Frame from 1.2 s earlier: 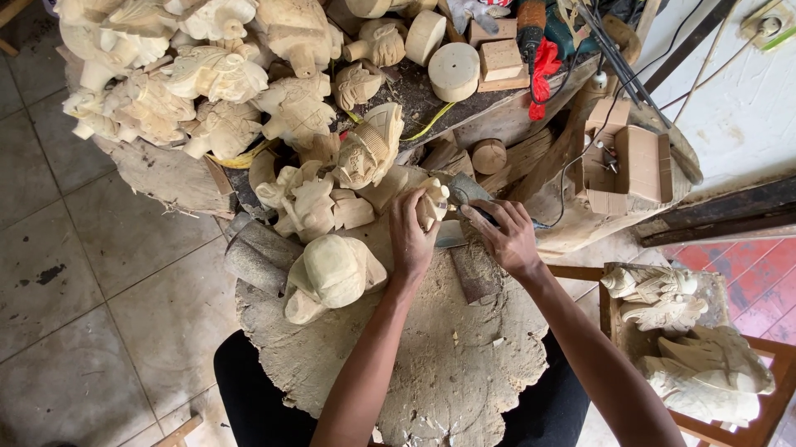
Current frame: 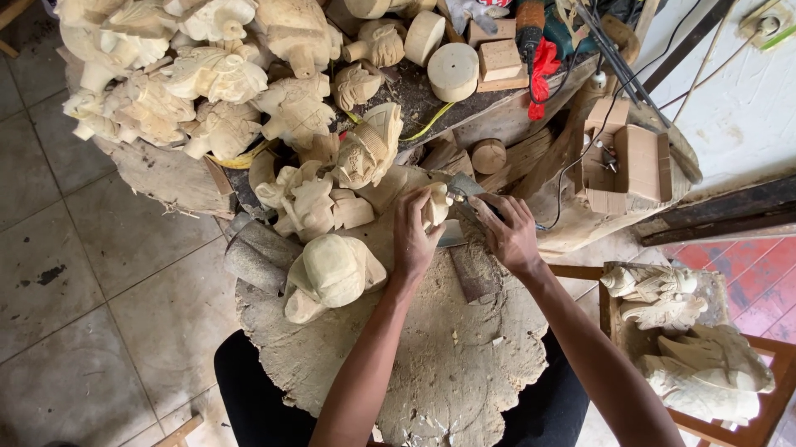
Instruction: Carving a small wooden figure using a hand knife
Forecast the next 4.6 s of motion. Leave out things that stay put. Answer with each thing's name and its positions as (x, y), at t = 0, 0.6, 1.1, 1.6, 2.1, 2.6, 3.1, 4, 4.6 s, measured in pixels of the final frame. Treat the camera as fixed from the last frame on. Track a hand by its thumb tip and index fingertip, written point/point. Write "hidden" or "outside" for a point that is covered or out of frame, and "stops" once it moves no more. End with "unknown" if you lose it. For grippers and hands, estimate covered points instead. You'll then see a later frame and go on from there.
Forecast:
small carved wooden figure: (434, 204) (434, 203) (433, 202) (433, 203) (434, 204) (433, 202) (433, 200) (413, 212) (429, 235)
left hand: (444, 220)/(431, 190) (443, 218)/(427, 189) (442, 216)/(426, 190) (442, 217)/(426, 190) (442, 219)/(427, 191) (442, 216)/(427, 188) (442, 216)/(426, 188) (430, 223)/(395, 200) (438, 246)/(416, 217)
right hand: (486, 220)/(474, 202) (482, 221)/(471, 204) (483, 220)/(472, 202) (484, 219)/(474, 201) (486, 219)/(473, 200) (472, 223)/(463, 210) (480, 225)/(470, 209) (481, 206)/(481, 186) (471, 203)/(472, 185)

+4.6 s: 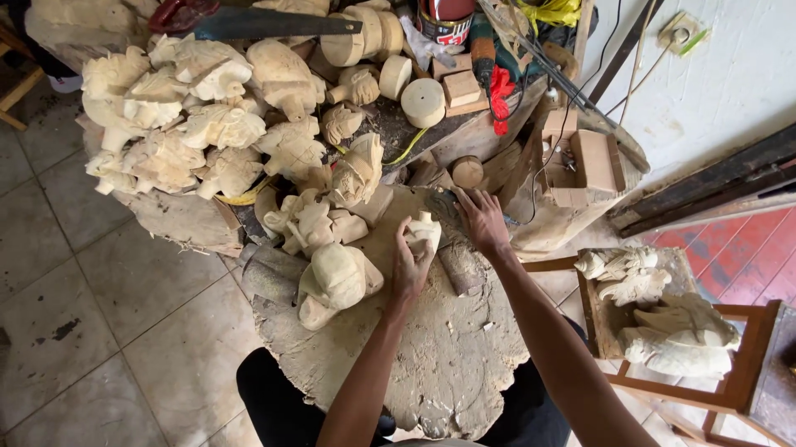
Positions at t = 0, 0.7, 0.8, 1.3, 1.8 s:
dark handheld carving tool: (465, 206) (474, 201) (474, 204) (459, 238) (455, 243)
right hand: (455, 204)/(454, 190) (464, 205)/(463, 191) (464, 208)/(464, 192) (452, 238)/(446, 225) (452, 249)/(442, 241)

